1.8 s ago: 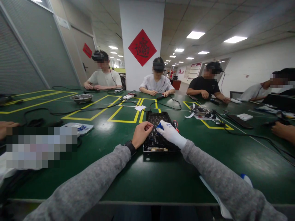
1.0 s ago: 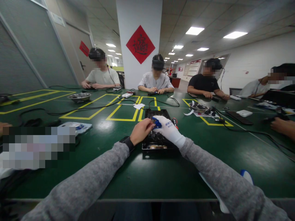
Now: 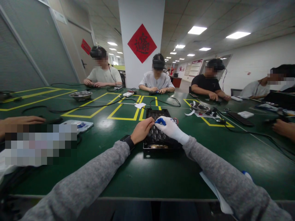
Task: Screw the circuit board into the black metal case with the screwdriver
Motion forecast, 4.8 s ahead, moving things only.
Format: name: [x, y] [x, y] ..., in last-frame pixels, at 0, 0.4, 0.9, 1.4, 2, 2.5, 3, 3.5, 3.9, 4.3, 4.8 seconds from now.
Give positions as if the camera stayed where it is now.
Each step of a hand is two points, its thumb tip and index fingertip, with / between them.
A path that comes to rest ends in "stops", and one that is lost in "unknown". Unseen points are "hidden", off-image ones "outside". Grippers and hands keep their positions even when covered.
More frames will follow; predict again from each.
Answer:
red and black screwdriver: [176, 122] [176, 122] [176, 122] [176, 122] [176, 122] [176, 122] [176, 122] [178, 125] [184, 107] [165, 110] [164, 109]
left hand: [154, 123]/[155, 126] [148, 122]/[145, 125] [148, 123]/[145, 127] [148, 123]/[146, 127] [148, 123]/[146, 127] [148, 123]/[146, 127] [148, 123]/[146, 127] [147, 124]/[147, 128] [148, 124]/[149, 126] [160, 135]/[158, 138] [157, 138]/[157, 138]
right hand: [157, 124]/[157, 125] [154, 139]/[154, 139] [153, 144]/[152, 144] [152, 144]/[152, 144] [152, 143]/[151, 143] [152, 144]/[152, 143] [153, 137]/[155, 136] [176, 128]/[181, 127] [178, 105]/[177, 111] [165, 110]/[159, 110] [161, 114]/[157, 113]

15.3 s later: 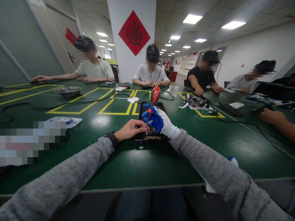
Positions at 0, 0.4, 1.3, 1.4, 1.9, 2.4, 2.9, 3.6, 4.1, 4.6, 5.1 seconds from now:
red and black screwdriver: [153, 105] [160, 104] [157, 107] [159, 106] [161, 105] stops
left hand: [147, 130]/[147, 131] [138, 116]/[141, 121] [141, 120]/[141, 125] [141, 120]/[141, 125] [144, 123]/[141, 123] [143, 123]/[141, 123] [144, 123]/[141, 122] [145, 123]/[142, 122] [143, 122]/[141, 122] [143, 124]/[144, 124] [144, 124]/[144, 124]
right hand: [152, 106]/[146, 106] [159, 103]/[156, 103] [154, 108]/[153, 107] [155, 107]/[155, 106] [159, 105]/[156, 104] [159, 105]/[156, 104] [159, 105]/[156, 104] [159, 105]/[156, 104] [161, 104]/[158, 103] [161, 103]/[158, 103] [160, 103]/[154, 102]

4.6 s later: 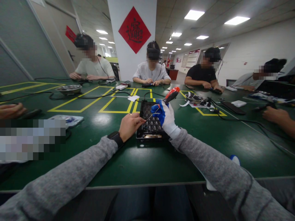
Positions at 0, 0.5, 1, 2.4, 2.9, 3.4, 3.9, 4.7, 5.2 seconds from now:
left hand: [145, 122]/[145, 122] [145, 122]/[145, 122] [145, 122]/[146, 122] [148, 123]/[156, 129] [148, 124]/[156, 130] [149, 125]/[157, 130] [150, 125]/[156, 131] [161, 125]/[159, 127] [160, 126]/[159, 127]
right hand: [162, 102]/[159, 101] [161, 102]/[155, 101] [162, 102]/[156, 100] [169, 102]/[162, 107] [166, 102]/[159, 107] [164, 103]/[158, 108] [165, 103]/[159, 107] [165, 100]/[159, 101] [167, 102]/[160, 104]

